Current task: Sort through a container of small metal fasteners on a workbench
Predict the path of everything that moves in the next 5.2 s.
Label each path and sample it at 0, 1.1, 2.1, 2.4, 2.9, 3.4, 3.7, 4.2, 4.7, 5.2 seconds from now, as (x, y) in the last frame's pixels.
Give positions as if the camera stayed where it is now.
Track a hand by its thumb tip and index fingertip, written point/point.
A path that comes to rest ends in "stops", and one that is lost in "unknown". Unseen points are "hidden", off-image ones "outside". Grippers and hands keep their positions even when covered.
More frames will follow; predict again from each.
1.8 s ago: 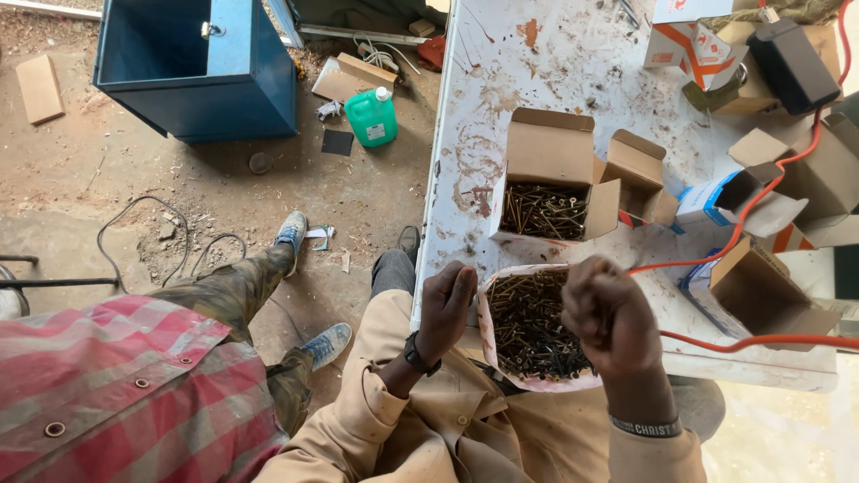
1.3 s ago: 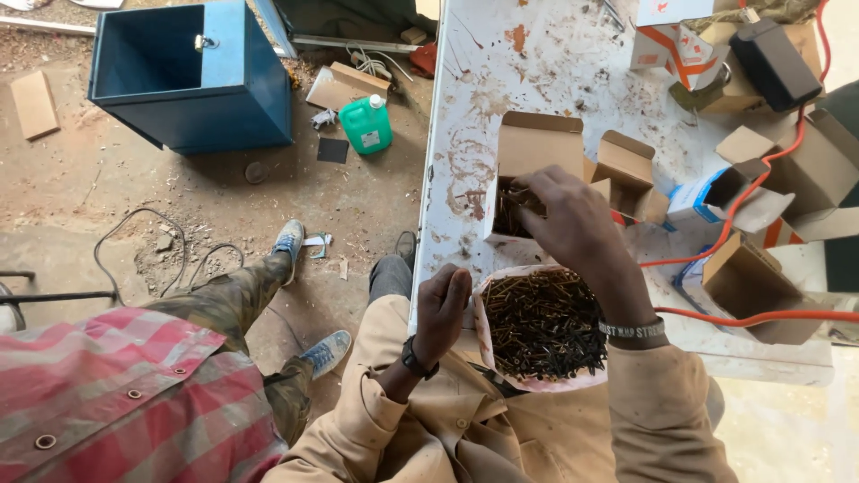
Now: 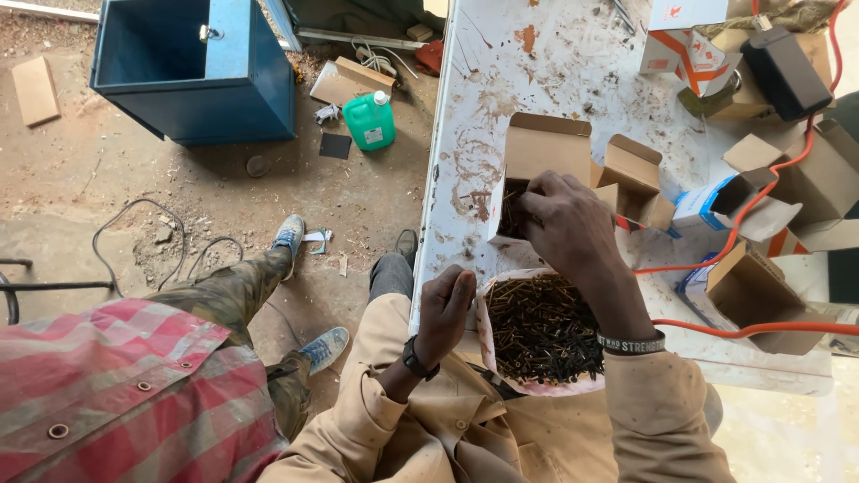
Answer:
right hand: (528, 216)/(528, 211) (531, 215)/(529, 206) (527, 224)/(520, 214) (523, 229)/(516, 215) (511, 232)/(510, 213) (517, 201)/(520, 197) (550, 206)/(546, 198) (508, 303)/(495, 293) (512, 303)/(504, 293) (574, 309)/(565, 296)

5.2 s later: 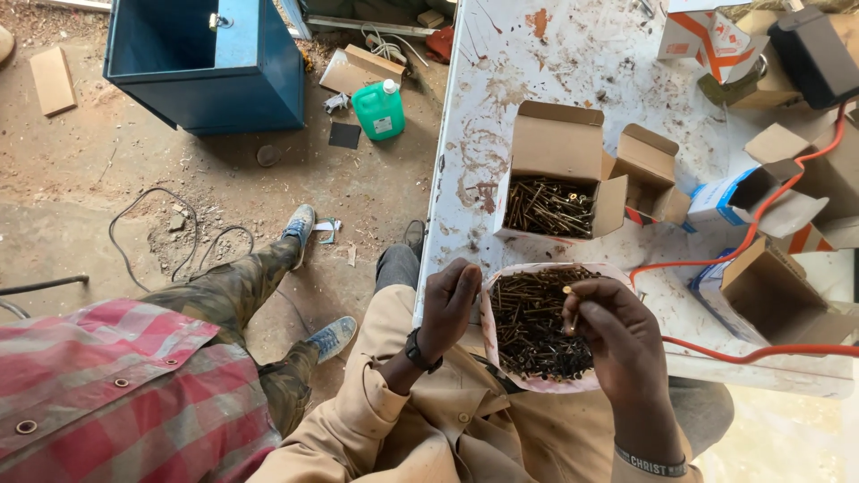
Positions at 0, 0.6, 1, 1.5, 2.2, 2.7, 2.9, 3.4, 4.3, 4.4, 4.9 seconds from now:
handful of brass screws: (570, 306) (580, 314) (588, 320) (597, 328) (592, 320) (589, 314) (590, 315) hidden hidden hidden (540, 301)
right hand: (584, 308)/(575, 293) (552, 301)/(558, 291) (528, 297)/(536, 294) (605, 305)/(611, 323) (600, 290)/(604, 308) (583, 310)/(575, 261) (589, 302)/(581, 260) (571, 307)/(562, 295) (517, 320)/(511, 302) (508, 320)/(503, 305) (558, 287)/(546, 282)

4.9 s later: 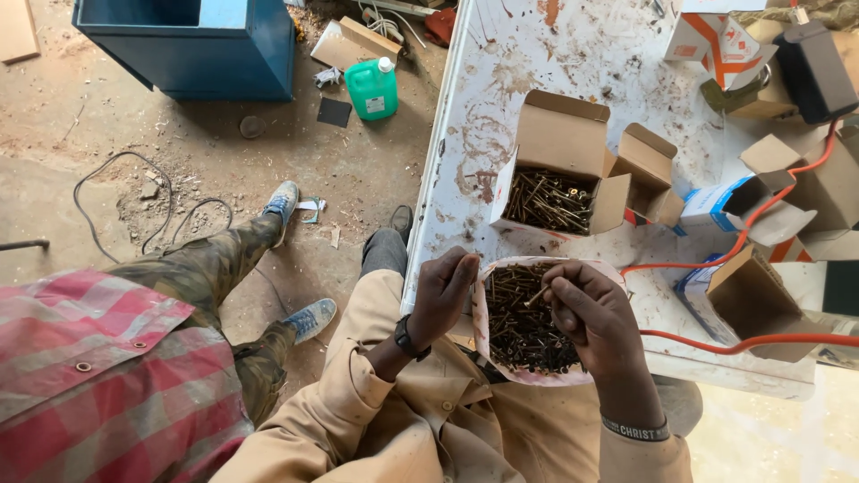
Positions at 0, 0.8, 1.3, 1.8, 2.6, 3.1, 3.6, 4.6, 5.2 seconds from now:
handful of brass screws: (540, 295) (549, 286) (555, 280) (614, 304) hidden hidden hidden hidden (559, 296)
right hand: (558, 282)/(547, 277) (491, 297)/(513, 281) (574, 284)/(553, 294) (633, 311)/(641, 316) (508, 284)/(505, 278) (547, 282)/(543, 274) (524, 297)/(534, 289) (507, 299)/(521, 286) (552, 293)/(548, 291)

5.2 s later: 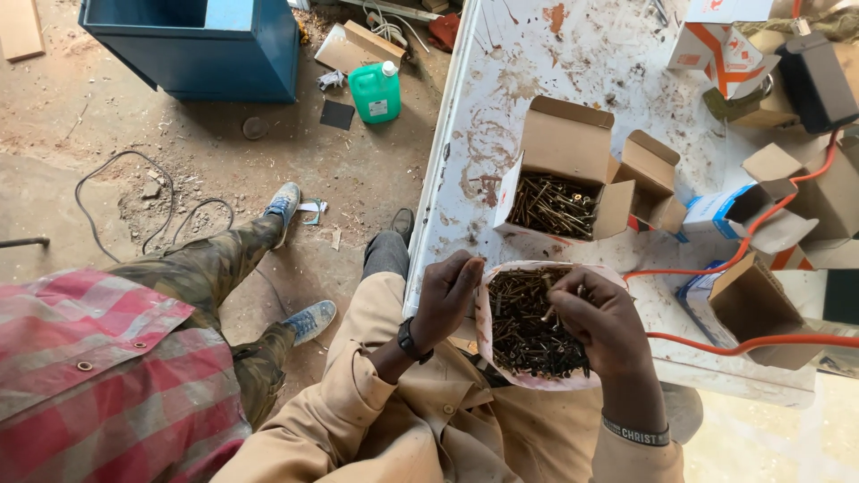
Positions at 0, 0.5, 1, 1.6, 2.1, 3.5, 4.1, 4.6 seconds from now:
handful of brass screws: (564, 301) (587, 297) (569, 318) (554, 319) (558, 318) (574, 312) (577, 311) (563, 312)
left hand: (474, 255)/(476, 285) (472, 254)/(472, 287) (472, 256)/(473, 286) (507, 306)/(493, 298) (544, 332)/(524, 337) (558, 346)/(550, 333) (559, 331)/(556, 316) (568, 334)/(569, 318)
right hand: (557, 298)/(553, 296) (572, 298)/(566, 282) (587, 300)/(566, 297) (570, 292)/(551, 294) (553, 307)/(542, 306) (608, 290)/(594, 285) (620, 300)/(581, 277) (581, 297)/(569, 265)

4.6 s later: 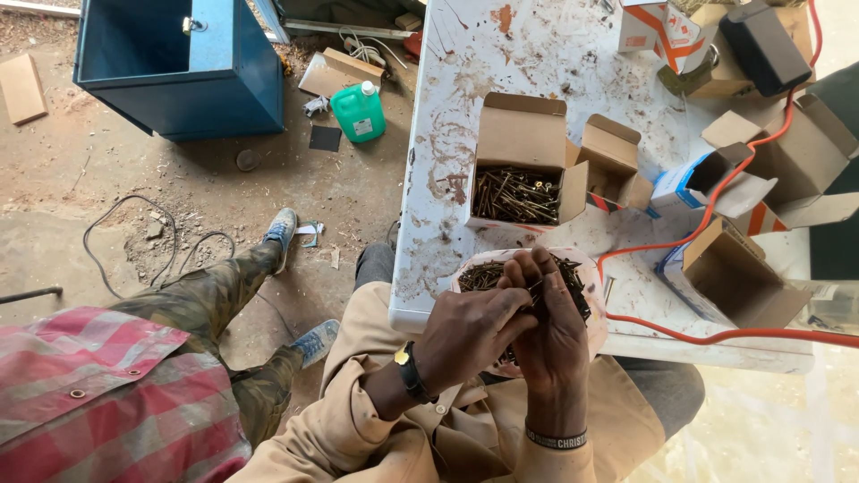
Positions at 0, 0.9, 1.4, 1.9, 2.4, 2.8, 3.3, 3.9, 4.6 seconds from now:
handful of brass screws: (536, 295) hidden hidden (538, 252) hidden hidden hidden hidden hidden
left hand: (532, 312)/(530, 296) (550, 279)/(556, 285) (552, 310)/(568, 289) (431, 285)/(463, 249) (448, 259)/(459, 258) (448, 257)/(459, 258) stops
right hand: (550, 279)/(536, 248) (547, 280)/(525, 271) (531, 265)/(514, 275) (555, 220)/(538, 259) (519, 196)/(521, 169) (515, 191)/(507, 174) (522, 211)/(510, 171) (545, 180)/(523, 151) (529, 212)/(528, 191)

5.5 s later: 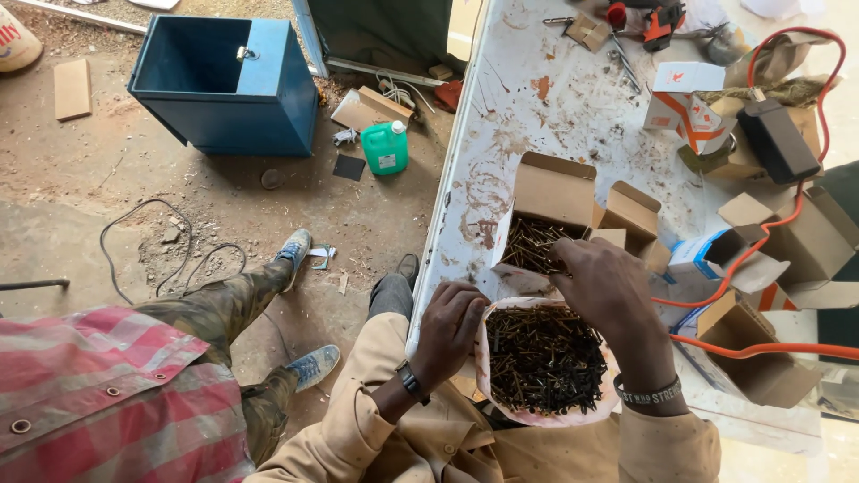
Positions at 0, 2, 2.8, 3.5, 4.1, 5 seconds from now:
pink plastic tub of screws: (546, 360) hidden (565, 410) (556, 370) (536, 338) (531, 337)
left hand: (480, 297)/(489, 303) (542, 310)/(536, 309) (555, 331)/(540, 335) (512, 271)/(515, 247) (478, 315)/(485, 278) (479, 328)/(481, 281)

